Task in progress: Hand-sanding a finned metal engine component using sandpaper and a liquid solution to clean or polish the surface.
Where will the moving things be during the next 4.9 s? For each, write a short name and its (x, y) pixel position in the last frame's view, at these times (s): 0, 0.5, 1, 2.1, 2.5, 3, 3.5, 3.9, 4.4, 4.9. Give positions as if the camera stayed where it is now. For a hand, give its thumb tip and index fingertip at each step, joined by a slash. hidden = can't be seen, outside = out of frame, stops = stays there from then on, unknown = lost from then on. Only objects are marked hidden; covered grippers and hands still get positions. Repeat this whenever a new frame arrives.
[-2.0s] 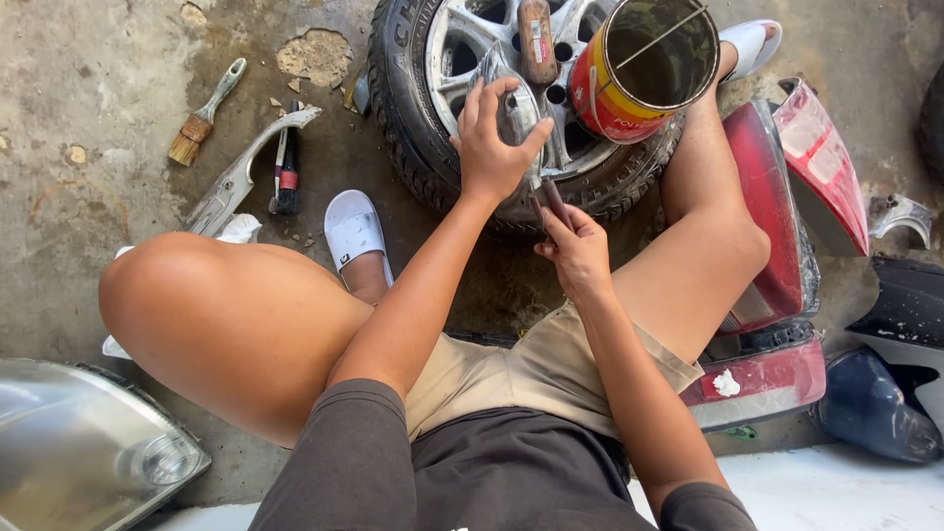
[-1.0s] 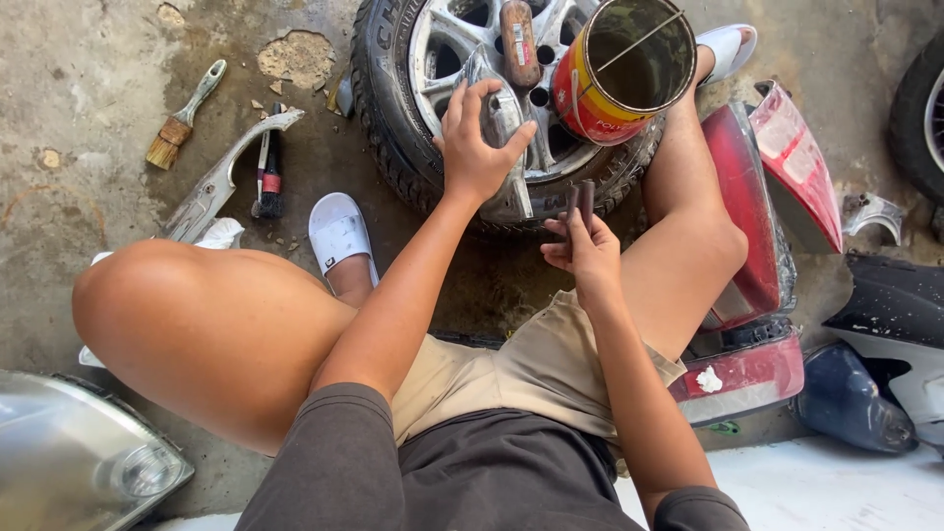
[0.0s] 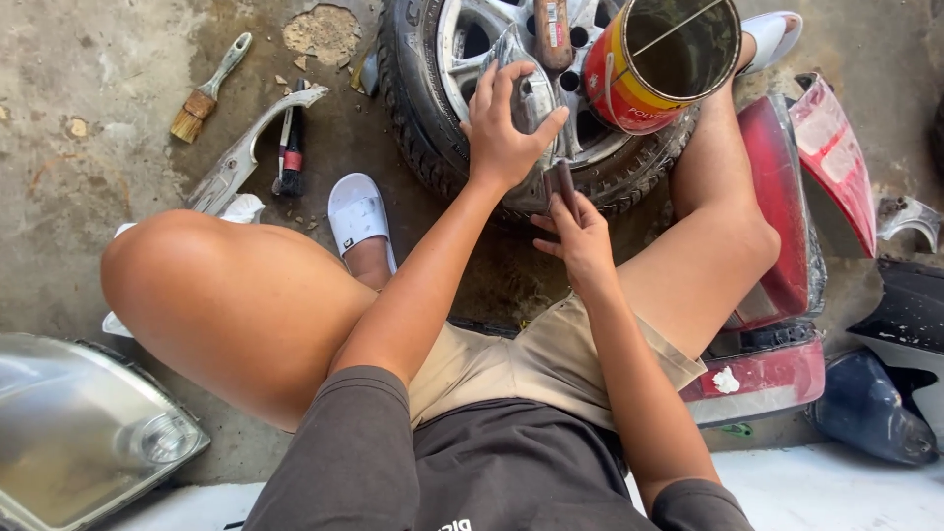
folded dark brown sandpaper: (561, 187) (557, 188) (555, 172) (548, 184) (552, 174) (545, 174) (556, 177) (527, 217) (561, 194) (555, 144)
left hand: (562, 117)/(532, 73) (558, 120)/(530, 77) (558, 118)/(529, 75) (556, 113)/(529, 72) (551, 103)/(535, 72) (542, 103)/(529, 73) (545, 105)/(532, 70) (541, 101)/(529, 70) (543, 102)/(528, 69) (523, 93)/(521, 67)
right hand: (556, 201)/(548, 189) (554, 200)/(537, 192) (548, 184)/(537, 186) (542, 200)/(535, 173) (546, 187)/(543, 198) (537, 185)/(531, 178) (549, 191)/(537, 184) (534, 228)/(514, 201) (562, 206)/(558, 200) (549, 154)/(541, 144)

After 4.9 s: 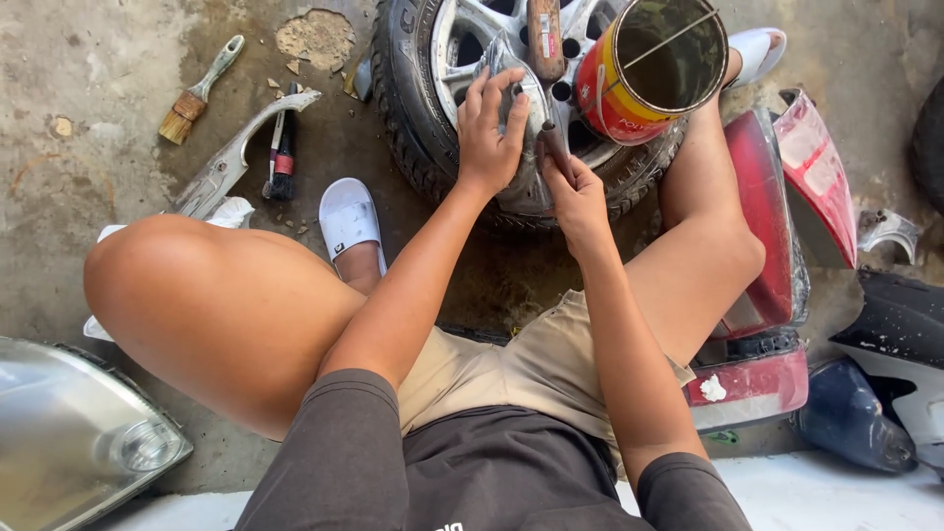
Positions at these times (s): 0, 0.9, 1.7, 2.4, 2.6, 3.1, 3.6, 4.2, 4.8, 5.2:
silver finned metal engine cover: (522, 121) (541, 199) (548, 201) (534, 184) (536, 183) (540, 188) (536, 189) (539, 190) (531, 194) (540, 193)
folded dark brown sandpaper: (555, 152) (554, 229) (590, 147) (575, 135) (566, 174) (589, 163) (588, 125) (580, 122) (557, 140) (571, 125)
left hand: (525, 102)/(523, 76) (562, 181)/(558, 143) (547, 167)/(559, 128) (526, 147)/(543, 141) (531, 150)/(544, 145) (539, 151)/(555, 146) (531, 151)/(544, 146) (533, 148)/(547, 146) (524, 137)/(543, 152) (547, 146)/(548, 156)
right hand: (548, 162)/(540, 152) (538, 229)/(542, 260) (574, 152)/(555, 180) (548, 128)/(580, 118) (537, 171)/(577, 146) (552, 163)/(581, 143) (563, 124)/(606, 98) (572, 121)/(600, 77) (547, 151)/(566, 99) (569, 122)/(560, 95)

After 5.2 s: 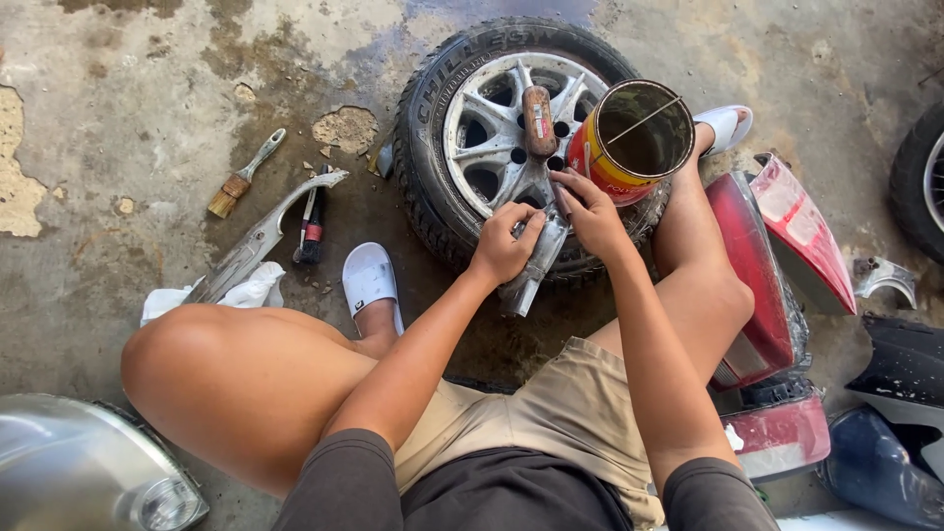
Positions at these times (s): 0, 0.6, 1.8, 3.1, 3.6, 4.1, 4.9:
silver finned metal engine cover: (537, 254) (528, 262) (542, 269) (543, 271) (538, 257) (535, 264) (543, 257)
folded dark brown sandpaper: (561, 195) (574, 212) (594, 238) hidden hidden hidden hidden
left hand: (539, 214)/(542, 222) (541, 226)/(543, 232) (556, 245)/(553, 253) (548, 247)/(547, 254) (552, 235)/(543, 241) (538, 265)/(534, 227) (543, 281)/(544, 231)
right hand: (558, 192)/(549, 171) (579, 222)/(562, 199) (595, 256)/(589, 227) (581, 262)/(581, 285) (609, 274)/(599, 274) (665, 272)/(652, 266) (701, 379)/(700, 381)

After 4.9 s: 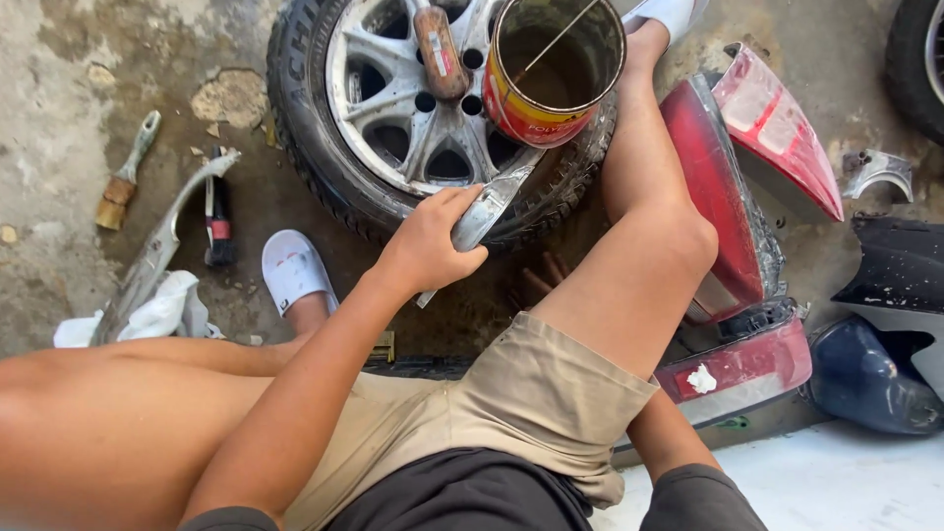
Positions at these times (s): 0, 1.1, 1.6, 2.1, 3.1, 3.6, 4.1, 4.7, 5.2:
silver finned metal engine cover: (481, 218) (490, 221) (485, 221) (485, 222) (458, 230) (459, 231) (458, 231) (468, 227) (463, 224)
folded dark brown sandpaper: hidden (596, 233) (500, 192) (494, 204) hidden hidden hidden hidden hidden
left hand: (482, 248)/(480, 185) (496, 249)/(489, 188) (503, 246)/(489, 183) (504, 247)/(489, 185) (433, 282)/(417, 220) (458, 279)/(443, 221) (454, 269)/(440, 224) (465, 269)/(435, 211) (459, 267)/(429, 211)
right hand: (694, 304)/(693, 306) (576, 234)/(575, 220) (513, 229)/(494, 229) (499, 246)/(484, 235) (498, 221)/(497, 187) (492, 226)/(496, 174) (450, 297)/(430, 240) (467, 254)/(445, 238) (465, 242)/(447, 226)

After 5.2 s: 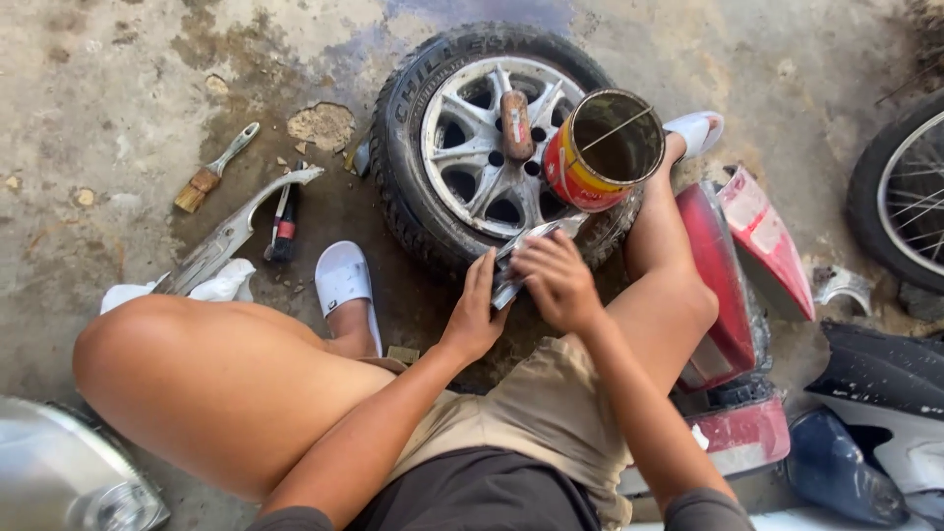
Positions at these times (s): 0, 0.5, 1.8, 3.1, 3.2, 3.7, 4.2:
right hand: (525, 273)/(510, 258) (520, 269)/(523, 244) (559, 241)/(550, 238) (556, 239)/(549, 235) (559, 235)/(550, 230) (563, 244)/(553, 239) (564, 236)/(552, 226)

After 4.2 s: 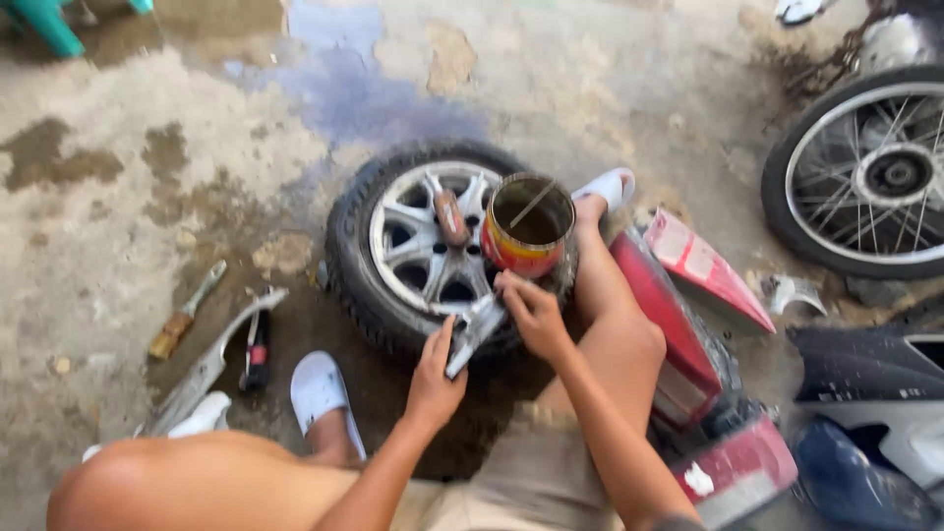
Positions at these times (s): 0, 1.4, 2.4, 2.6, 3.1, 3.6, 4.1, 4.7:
silver finned metal engine cover: (478, 327) (475, 321) (480, 321) (481, 325) (477, 322) (470, 313) (460, 322) (449, 322)
folded dark brown sandpaper: hidden hidden hidden hidden (545, 302) (532, 308) (517, 313) (508, 314)
left hand: (461, 366)/(450, 313) (474, 357)/(456, 305) (472, 359)/(455, 308) (472, 360)/(459, 308) (440, 348)/(464, 304) (442, 335)/(469, 315) (427, 354)/(461, 333) (418, 377)/(459, 344)
right hand: (507, 290)/(495, 283) (470, 334)/(462, 320) (497, 298)/(479, 283) (497, 301)/(484, 292) (581, 278)/(538, 283) (561, 280)/(528, 291) (504, 320)/(506, 314) (498, 324)/(499, 315)

